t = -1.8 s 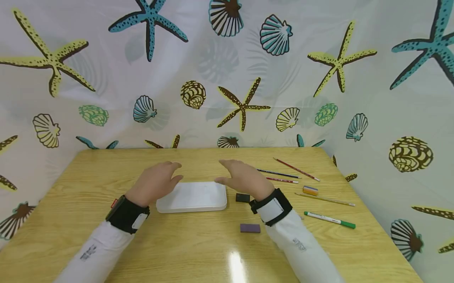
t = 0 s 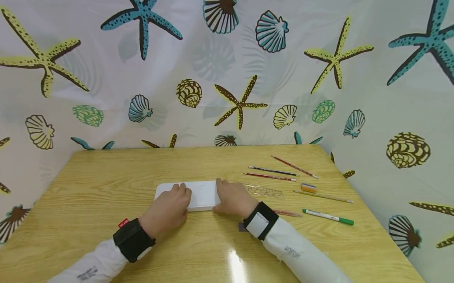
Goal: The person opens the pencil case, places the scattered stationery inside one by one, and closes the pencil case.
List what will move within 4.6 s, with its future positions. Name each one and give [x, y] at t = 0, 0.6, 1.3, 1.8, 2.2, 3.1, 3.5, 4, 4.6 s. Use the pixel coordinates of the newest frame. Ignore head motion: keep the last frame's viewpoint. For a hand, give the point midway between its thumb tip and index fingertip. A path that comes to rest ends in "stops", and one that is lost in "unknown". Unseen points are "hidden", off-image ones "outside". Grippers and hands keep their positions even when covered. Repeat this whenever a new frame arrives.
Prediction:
white pencil case: [190, 197] [189, 196] [189, 196] [189, 196] [189, 196] [191, 196] [190, 196] [189, 190] [190, 187]
left hand: [188, 200] [191, 195] [192, 192] [192, 193] [190, 197] [185, 195] [188, 179] [185, 167] [182, 162]

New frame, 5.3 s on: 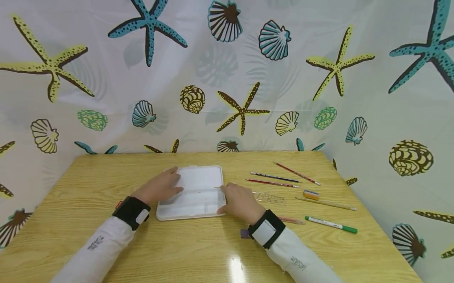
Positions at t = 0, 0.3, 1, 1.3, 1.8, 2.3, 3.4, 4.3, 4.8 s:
left hand: [185, 180] [186, 183] [171, 171] [163, 185] [165, 197] stops
right hand: [221, 198] [221, 198] [221, 201] [221, 201] [222, 202] [222, 203] [247, 221] [246, 233] [246, 232]

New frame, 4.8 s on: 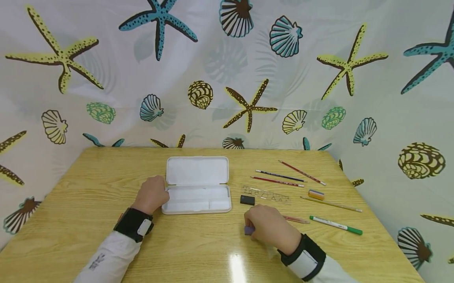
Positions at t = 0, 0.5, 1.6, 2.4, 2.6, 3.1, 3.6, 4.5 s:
purple eraser: [250, 230] [246, 223] [228, 180] [216, 193] [216, 199] [215, 204] stops
right hand: [251, 229] [246, 222] [226, 182] [217, 193] [218, 198] stops

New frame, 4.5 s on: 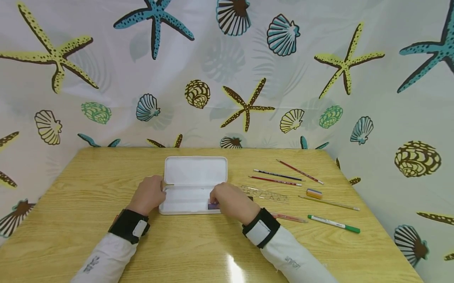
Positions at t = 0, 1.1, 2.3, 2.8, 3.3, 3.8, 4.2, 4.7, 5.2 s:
black eraser: [250, 198] [250, 198] [242, 199] [242, 199] [241, 196] [234, 190] [221, 187] [199, 192] [196, 202]
right hand: [217, 201] [241, 184] [244, 197] [244, 196] [243, 193] [234, 189] [220, 187] [199, 191] [196, 201]

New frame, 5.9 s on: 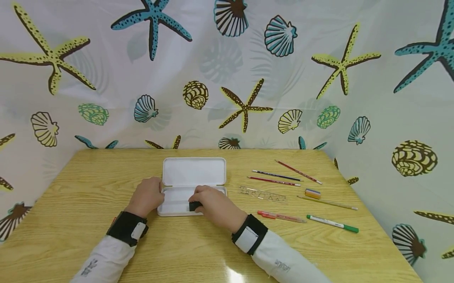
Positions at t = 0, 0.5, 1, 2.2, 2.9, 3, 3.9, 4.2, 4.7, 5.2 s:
right hand: [196, 204] [199, 202] [199, 202] [209, 190] [238, 170] [244, 167] [287, 156] [287, 160] [279, 173] [266, 197]

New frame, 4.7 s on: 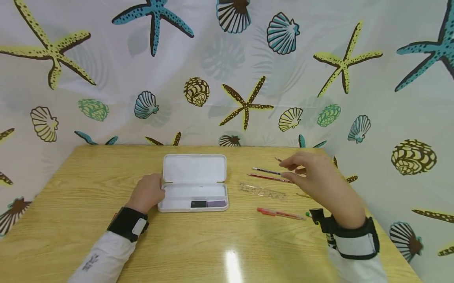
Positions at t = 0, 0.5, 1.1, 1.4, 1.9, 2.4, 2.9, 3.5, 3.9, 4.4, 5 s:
red pen: [282, 214] [282, 214] [271, 213] [271, 213] [271, 214] [271, 213] [265, 203] [247, 188] [234, 180] [213, 175] [188, 179]
right hand: [280, 170] [266, 195] [271, 209] [272, 211] [275, 210] [275, 209] [265, 199] [249, 186] [236, 179] [216, 174] [193, 177]

